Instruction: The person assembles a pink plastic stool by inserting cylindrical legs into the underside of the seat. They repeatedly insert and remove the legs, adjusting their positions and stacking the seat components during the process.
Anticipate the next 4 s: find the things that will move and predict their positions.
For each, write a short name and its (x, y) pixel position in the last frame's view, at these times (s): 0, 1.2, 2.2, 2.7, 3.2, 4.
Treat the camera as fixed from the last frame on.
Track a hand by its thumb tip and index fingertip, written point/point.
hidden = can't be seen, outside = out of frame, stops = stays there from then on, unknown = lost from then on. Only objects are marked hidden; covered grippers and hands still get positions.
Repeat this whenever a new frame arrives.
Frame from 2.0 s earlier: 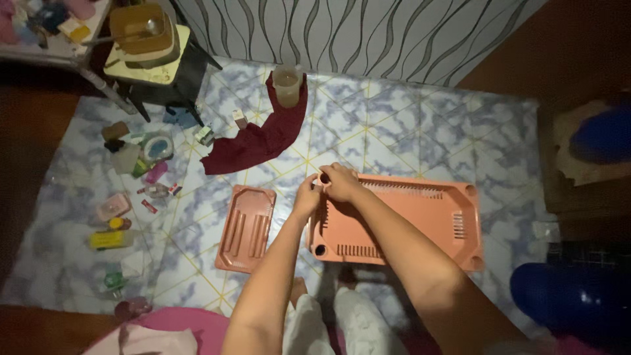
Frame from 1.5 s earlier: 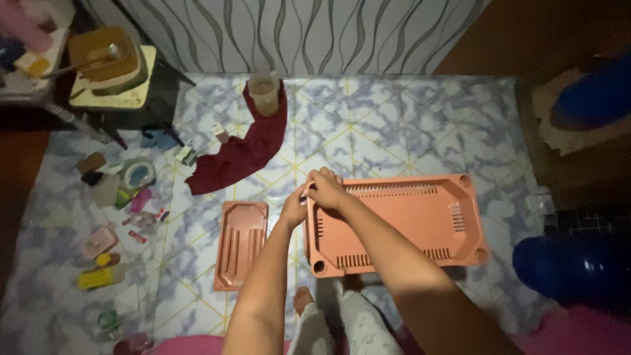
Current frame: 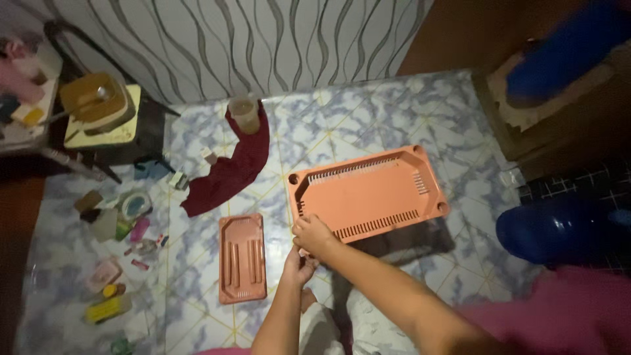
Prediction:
pink slotted plastic tray: (367, 197) (382, 191) (351, 200) (356, 210) (356, 209) (362, 207)
left hand: (300, 231)/(313, 233) (297, 186)/(283, 175) (409, 160)/(405, 152) (423, 166)/(412, 161) (424, 166)/(415, 163) (417, 148)/(409, 161)
right hand: (307, 246)/(299, 236) (366, 219)/(349, 207) (416, 172)/(411, 165) (415, 181)/(408, 167) (410, 177)/(406, 169) (417, 160)/(419, 167)

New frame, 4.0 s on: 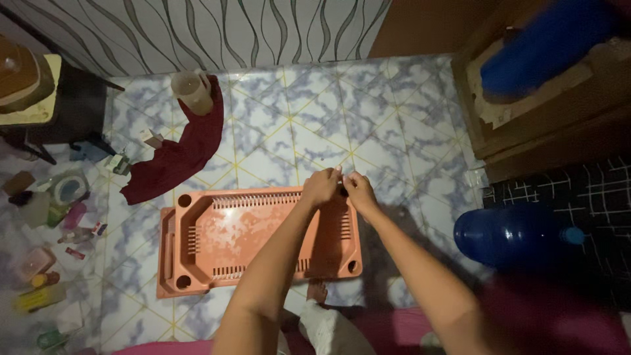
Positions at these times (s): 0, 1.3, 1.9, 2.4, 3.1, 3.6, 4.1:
pink slotted plastic tray: (266, 237) (266, 232) (272, 229) (261, 228) (270, 227) (279, 231) (283, 225)
left hand: (339, 167)/(335, 179) (361, 201)/(353, 180) (366, 261)/(358, 239) (366, 249)/(359, 240) (376, 250)/(372, 241) (197, 210)/(179, 201) (210, 186)/(200, 187)
right hand: (344, 178)/(348, 184) (362, 179)/(359, 182) (361, 191)/(359, 190) (369, 224)/(346, 226) (371, 202)/(359, 214) (355, 199)/(354, 212) (356, 199)/(355, 210)

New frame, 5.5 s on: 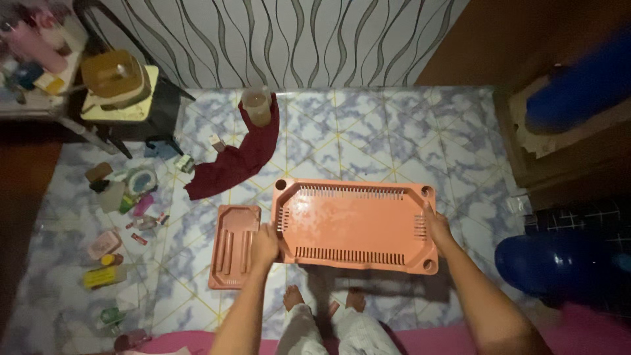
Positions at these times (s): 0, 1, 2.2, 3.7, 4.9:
left hand: (271, 222)/(270, 229) (289, 263)/(272, 241) (275, 240)/(276, 237) (275, 224)/(270, 219) (279, 224)/(273, 218)
right hand: (425, 200)/(417, 216) (421, 200)/(419, 214) (298, 271)/(298, 246) (407, 232)/(419, 219) (428, 228)/(432, 215)

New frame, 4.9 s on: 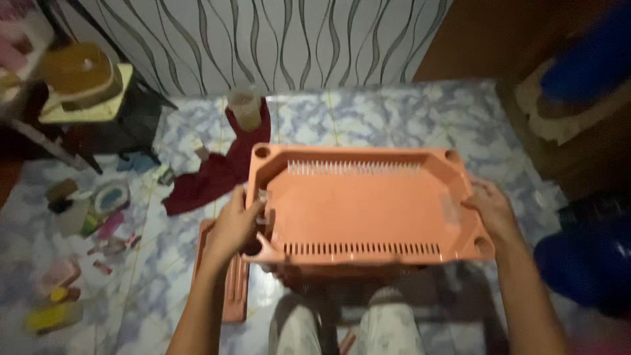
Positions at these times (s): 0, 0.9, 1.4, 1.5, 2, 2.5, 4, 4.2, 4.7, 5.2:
pink slotted plastic tray: (365, 207) (293, 180) (127, 206) (139, 219) (203, 266) (209, 268) stops
pink cylindrical plastic leg: (346, 343) (346, 343) (346, 343) (346, 343) (346, 343) (346, 343) (348, 330) hidden hidden hidden
left hand: (260, 203)/(252, 199) (190, 206)/(185, 204) (110, 297)/(82, 292) (132, 291)/(113, 288) (204, 301)/(195, 304) (209, 306)/(194, 320) (355, 334)/(348, 332) (345, 347)/(341, 337) (345, 327)/(349, 323) (326, 206)/(324, 198)
right hand: (466, 202)/(469, 186) (438, 152)/(431, 139) (306, 207)/(305, 176) (299, 202)/(301, 173) (309, 198)/(311, 179) (321, 207)/(324, 188) (347, 204)/(342, 182) (345, 211)/(343, 187) (343, 250)/(341, 233) (328, 276)/(329, 270)

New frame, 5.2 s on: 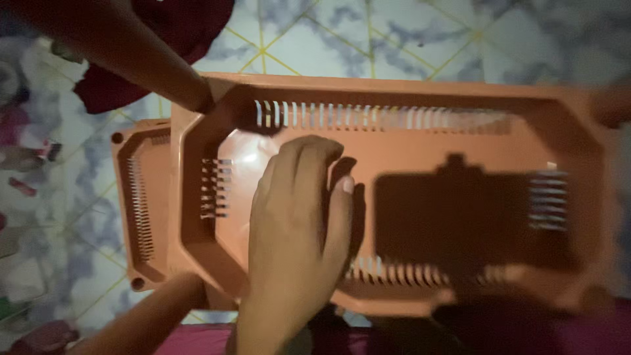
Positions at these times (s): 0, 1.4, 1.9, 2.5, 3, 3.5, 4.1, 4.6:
pink cylindrical plastic leg: hidden (393, 191) (291, 248) outside (153, 213) (169, 208) stops
pink cylindrical plastic leg: (143, 318) (143, 318) (143, 318) (143, 318) (143, 318) (143, 336) (183, 271) (150, 295)
pink tiered plastic rack: (389, 192) (389, 192) (389, 192) (389, 192) (389, 192) (384, 220) (387, 212) (385, 214)
right hand: (331, 222)/(332, 212) (404, 265)/(401, 163) (376, 306)/(385, 196) (274, 273)/(266, 227) (320, 239)/(312, 194) outside/(86, 347) (163, 319)/(166, 283) (142, 349)/(140, 310)

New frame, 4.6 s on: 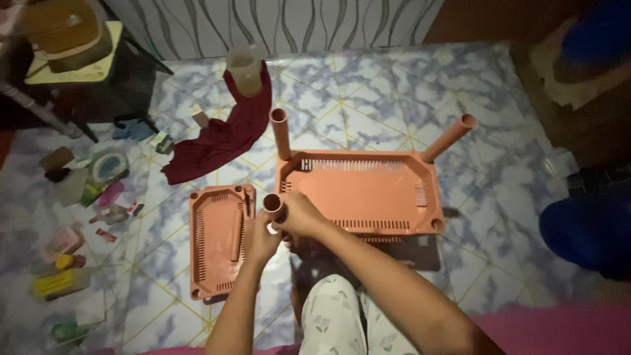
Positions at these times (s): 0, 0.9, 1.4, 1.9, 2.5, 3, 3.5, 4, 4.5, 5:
pink cylindrical plastic leg: (276, 212) (270, 206) (269, 147) (272, 153) (205, 221) (228, 245) (233, 237) (233, 237) hidden hidden
pink cylindrical plastic leg: (281, 134) (281, 134) (281, 134) (281, 134) (281, 134) (281, 134) (281, 134) (302, 126) (289, 125) (295, 126)
pink tiered plastic rack: (358, 193) (355, 190) (357, 186) (359, 191) (359, 191) (359, 191) (359, 191) (378, 193) stops
left hand: (289, 223)/(284, 203) (282, 229)/(270, 210) (290, 211)/(279, 186) (274, 184)/(270, 170) (210, 239)/(198, 232) (233, 260)/(220, 254) (231, 223)/(214, 216) (299, 156)/(296, 141) (297, 153)/(287, 147) (297, 156)/(286, 149)
right hand: (274, 227)/(275, 214) (263, 220)/(267, 210) (268, 173)/(274, 155) (269, 176)/(283, 151) (259, 165)/(259, 143) (256, 203)/(246, 191) (257, 177)/(248, 152) (295, 119)/(299, 107) (282, 126)/(293, 113) (281, 112)/(291, 97)

